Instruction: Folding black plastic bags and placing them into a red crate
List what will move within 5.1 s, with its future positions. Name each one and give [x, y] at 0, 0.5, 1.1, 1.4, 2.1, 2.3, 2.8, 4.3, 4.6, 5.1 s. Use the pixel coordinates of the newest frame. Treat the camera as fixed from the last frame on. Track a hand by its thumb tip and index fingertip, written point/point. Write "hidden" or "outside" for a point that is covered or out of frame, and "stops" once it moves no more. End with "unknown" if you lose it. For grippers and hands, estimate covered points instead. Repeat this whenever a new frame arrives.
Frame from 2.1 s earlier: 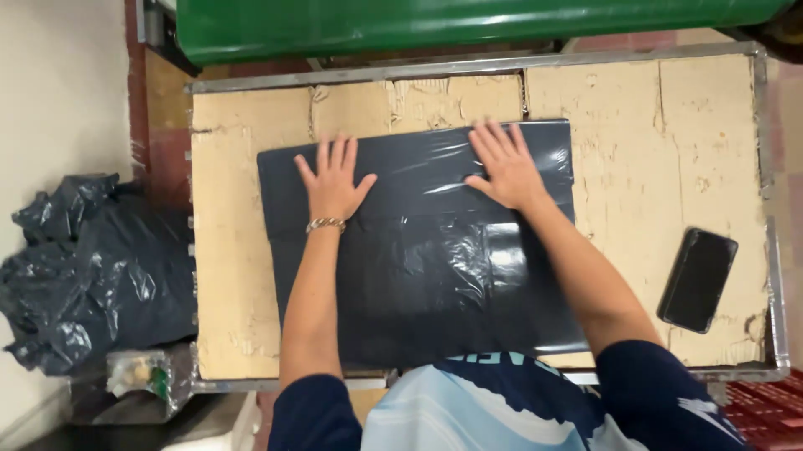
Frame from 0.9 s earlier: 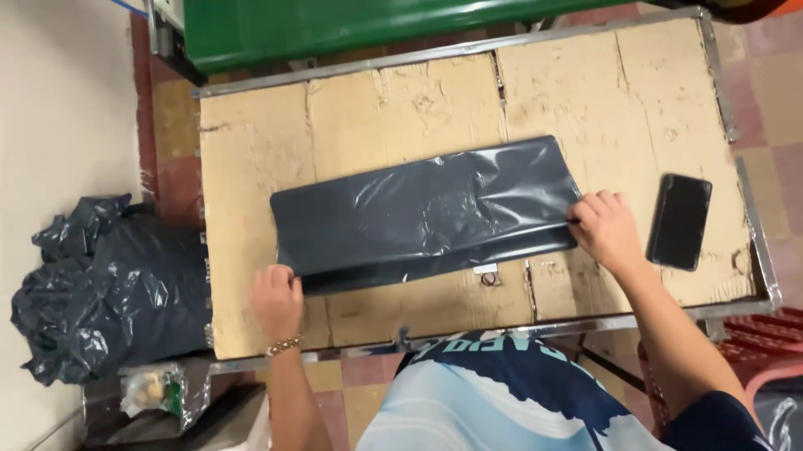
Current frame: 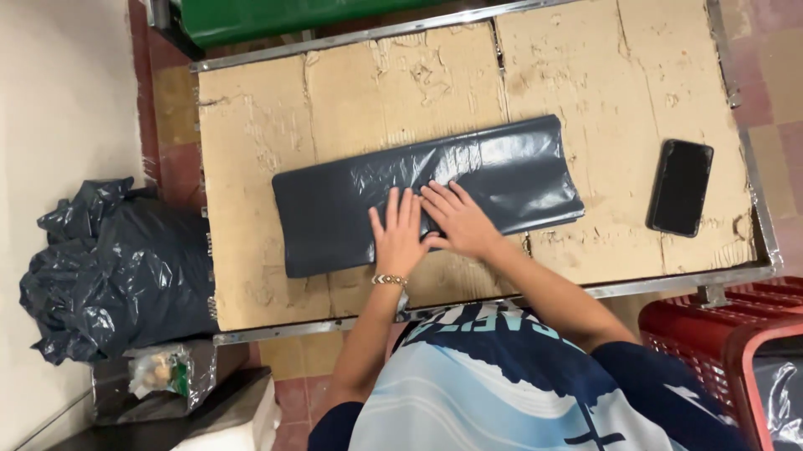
black plastic bag: [427, 194] [429, 190] [425, 191] [431, 200] [487, 194] [490, 194] [493, 194] outside outside outside
left hand: [432, 235]/[415, 199] [425, 185]/[414, 153] [355, 249]/[339, 217] [374, 269]/[370, 267] [414, 204]/[405, 212] [421, 199]/[411, 209] [467, 170]/[455, 158] outside outside [632, 401]/[641, 399]
right hand: [426, 243]/[421, 199] [432, 182]/[440, 144] [496, 176]/[521, 138] [404, 273]/[392, 244] [493, 248]/[491, 244] [498, 250]/[500, 253] [527, 268]/[545, 253] outside outside outside

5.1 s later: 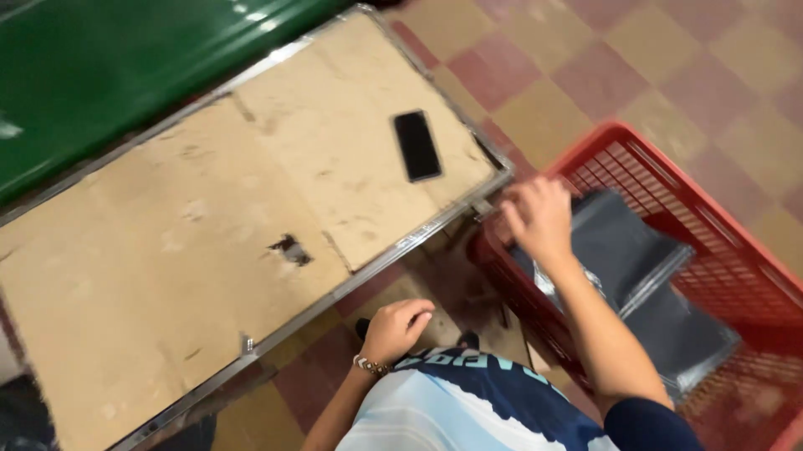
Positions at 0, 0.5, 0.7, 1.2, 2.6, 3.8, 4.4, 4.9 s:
left hand: [426, 314]/[434, 309] [269, 311]/[274, 305] [222, 302]/[227, 298] [179, 269]/[180, 271] [173, 270]/[176, 271] [157, 186]/[172, 190] [101, 155]/[141, 143] [117, 190]/[131, 183]
right hand: [503, 209]/[509, 198] [298, 215]/[299, 189] [297, 213]/[297, 191] [303, 209]/[303, 191] [274, 200]/[279, 173] [277, 204]/[280, 174] [277, 201]/[281, 172] [280, 189]/[282, 171]

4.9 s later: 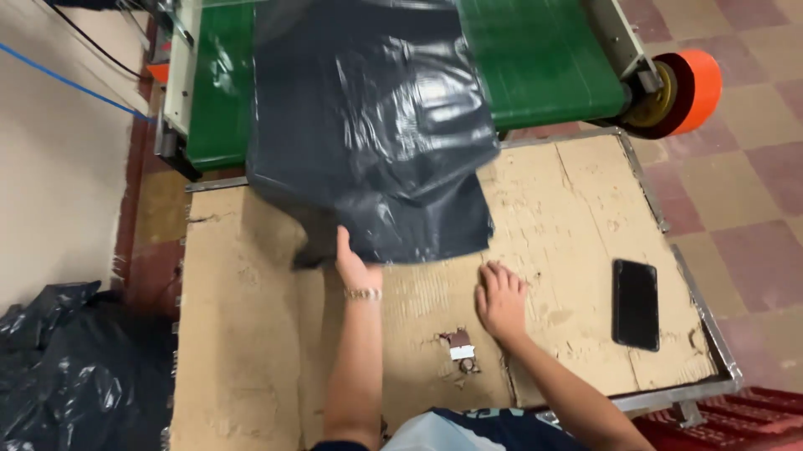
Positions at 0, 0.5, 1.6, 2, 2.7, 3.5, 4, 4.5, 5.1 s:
black plastic bag: [373, 132] outside [356, 292] [352, 333] [355, 293] [376, 234] [365, 262] [383, 289] [385, 274]
left hand: [343, 225]/[350, 217] outside [260, 378]/[256, 383] [298, 410]/[278, 406] [387, 297]/[377, 265] [360, 239]/[349, 214] [322, 243]/[308, 217] [249, 269]/[233, 251] [281, 243]/[274, 231]
right hand: [477, 286]/[483, 265] [531, 320]/[530, 314] [529, 294]/[532, 296] [529, 350]/[540, 335] [394, 293]/[394, 259] [457, 151]/[482, 142] [482, 189]/[481, 179] [508, 211]/[489, 203] [469, 206]/[470, 188]

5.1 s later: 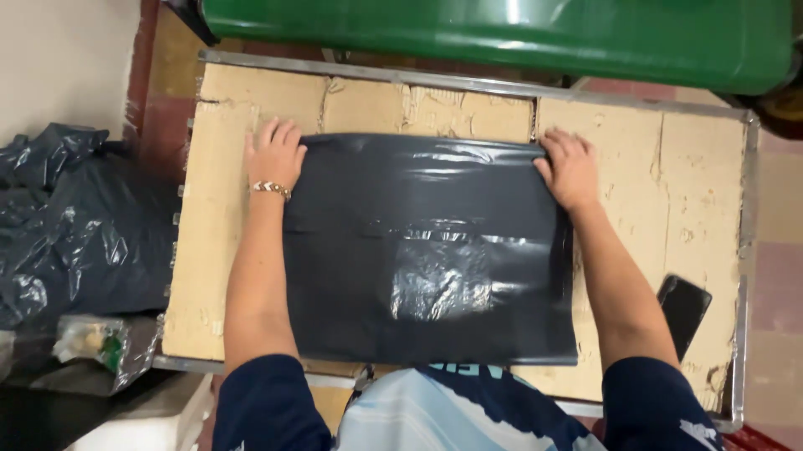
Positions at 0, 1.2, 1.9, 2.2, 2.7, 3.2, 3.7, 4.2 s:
black plastic bag: [427, 248] [412, 278] [424, 266] [421, 265] [426, 294] [488, 284] [497, 293] [486, 290]
left hand: [306, 146]/[300, 130] [396, 323]/[394, 291] [418, 261]/[406, 218] [329, 267]/[295, 231] [381, 366]/[371, 361] [413, 260]/[401, 260] [456, 312]/[456, 284] [464, 327]/[478, 291]
right hand: [533, 158]/[542, 136] [429, 330]/[434, 297] [444, 253]/[466, 216] [527, 255]/[567, 228] [376, 369]/[376, 342] [491, 331]/[481, 331] [472, 362]/[480, 360] [497, 305]/[535, 271]

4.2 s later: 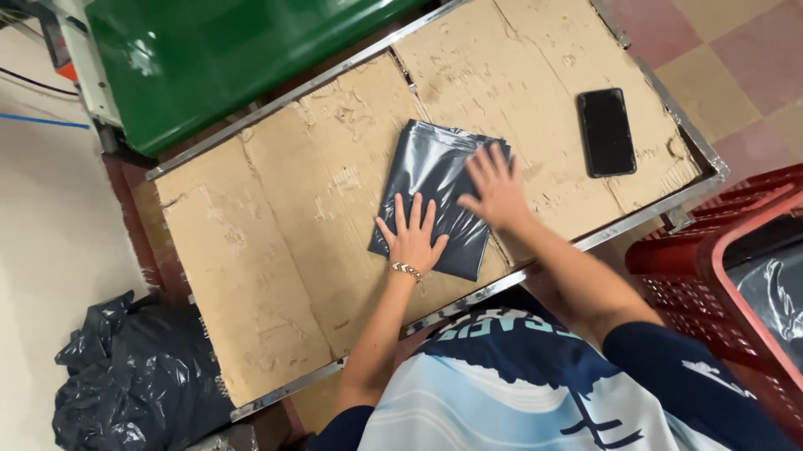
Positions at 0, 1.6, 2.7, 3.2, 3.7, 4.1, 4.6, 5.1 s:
black plastic bag: [439, 198] outside outside outside hidden hidden hidden hidden
left hand: [445, 238]/[433, 202] outside [777, 391]/[783, 385] [470, 313]/[471, 305] [380, 272]/[375, 265] [388, 233]/[367, 220] stops
right hand: [453, 202]/[465, 158] outside outside [567, 225]/[567, 208] [464, 197]/[471, 172] [461, 195]/[450, 174] [455, 189]/[450, 172] [444, 185]/[447, 169]

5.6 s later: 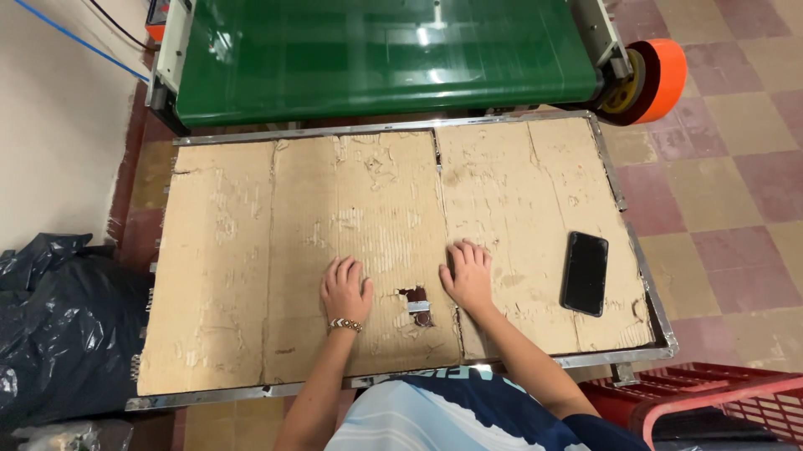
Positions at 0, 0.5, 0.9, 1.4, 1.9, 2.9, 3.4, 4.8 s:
black plastic bag: hidden hidden hidden hidden hidden [349, 28] [347, 107] [366, 262]
left hand: [369, 282]/[361, 265] [368, 283]/[361, 265] [370, 284]/[362, 266] [368, 285]/[361, 268] [370, 277]/[363, 265] [347, 138]/[365, 140] [341, 162]/[344, 169] [352, 357]/[335, 365]
right hand: [440, 266]/[448, 247] [441, 267]/[449, 248] [441, 268]/[450, 248] [440, 269]/[448, 249] [440, 269]/[447, 250] [441, 263]/[447, 245] [474, 224]/[471, 222] [483, 248]/[497, 249]

